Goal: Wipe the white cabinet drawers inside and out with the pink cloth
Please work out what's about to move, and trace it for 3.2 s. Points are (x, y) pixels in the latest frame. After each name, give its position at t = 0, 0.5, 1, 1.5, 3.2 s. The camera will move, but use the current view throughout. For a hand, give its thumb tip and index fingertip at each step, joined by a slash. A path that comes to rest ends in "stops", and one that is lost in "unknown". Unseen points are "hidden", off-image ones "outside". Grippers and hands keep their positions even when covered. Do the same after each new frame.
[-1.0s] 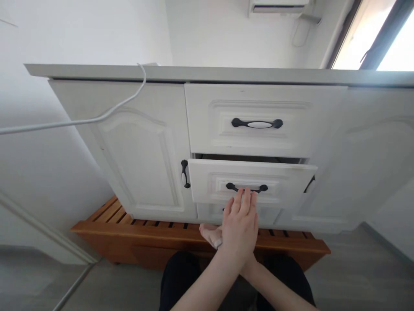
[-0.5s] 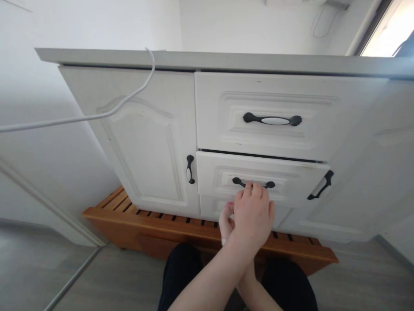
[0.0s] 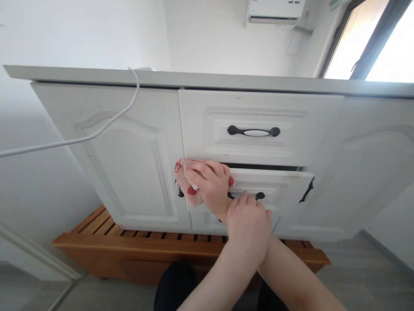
pink cloth: (252, 203) (287, 177) (280, 202) (188, 216) (195, 175)
left hand: (266, 210)/(261, 211) (246, 202)/(249, 189) (248, 203)/(248, 188) (252, 200)/(247, 189) outside

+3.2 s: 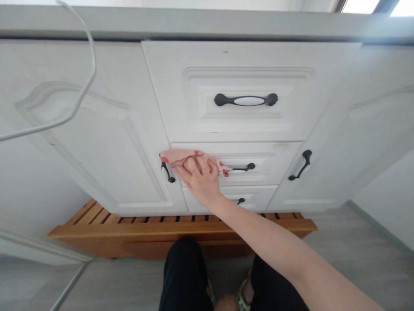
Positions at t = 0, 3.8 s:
pink cloth: (184, 160) (275, 166)
left hand: (248, 304)/(243, 295) outside/(236, 310)
right hand: (188, 178)/(179, 166) (279, 182)/(273, 167)

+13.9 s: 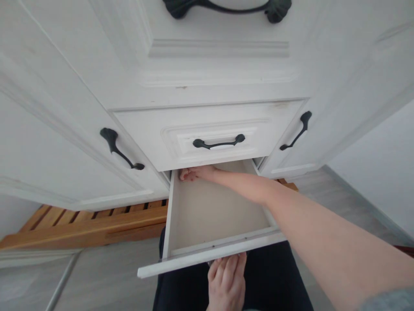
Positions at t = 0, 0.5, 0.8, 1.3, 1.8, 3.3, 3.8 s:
pink cloth: hidden hidden hidden (238, 174) (205, 174) (210, 186) (221, 195)

